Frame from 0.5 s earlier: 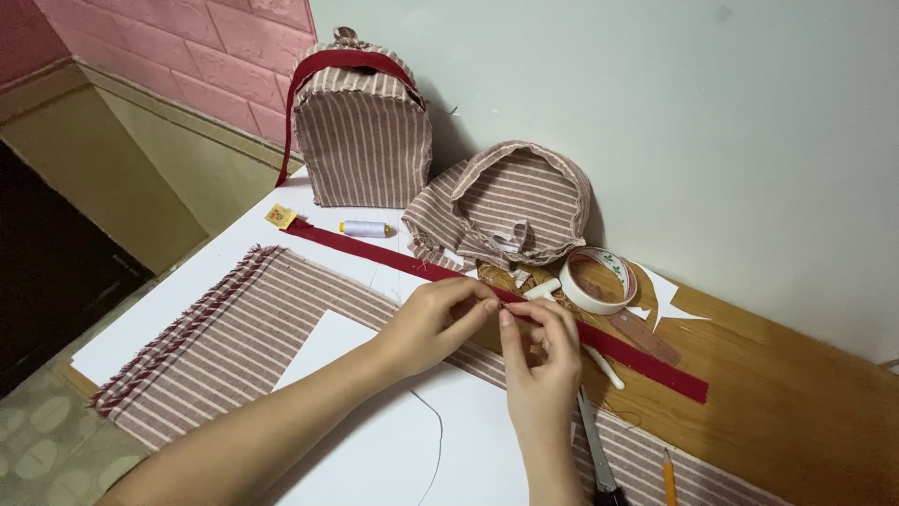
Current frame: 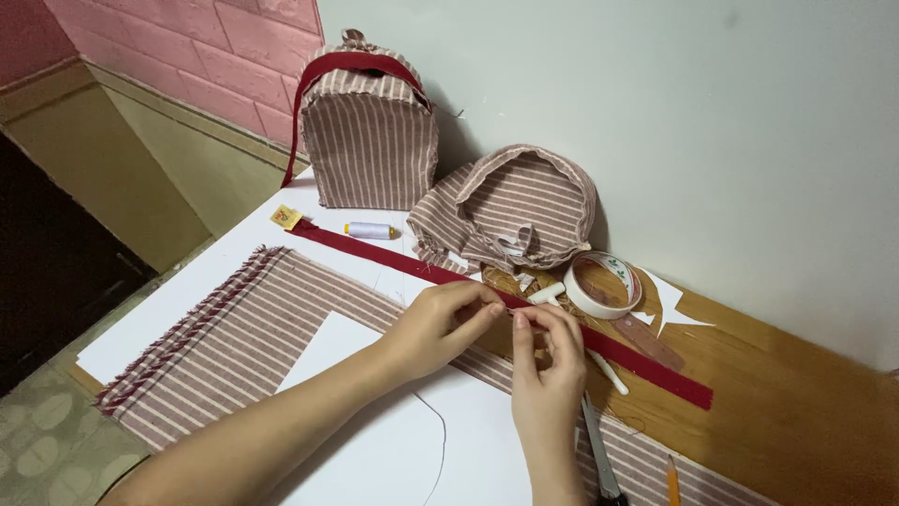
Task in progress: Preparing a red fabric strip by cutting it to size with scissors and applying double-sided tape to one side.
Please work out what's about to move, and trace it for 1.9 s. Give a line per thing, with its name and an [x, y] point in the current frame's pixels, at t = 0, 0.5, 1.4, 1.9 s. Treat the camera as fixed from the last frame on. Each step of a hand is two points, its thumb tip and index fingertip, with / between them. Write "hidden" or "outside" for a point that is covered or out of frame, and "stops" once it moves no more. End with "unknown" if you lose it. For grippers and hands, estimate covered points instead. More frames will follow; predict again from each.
right hand: [517, 323]/[516, 314] [539, 320]/[538, 312] [526, 324]/[528, 313] [516, 321]/[544, 310]

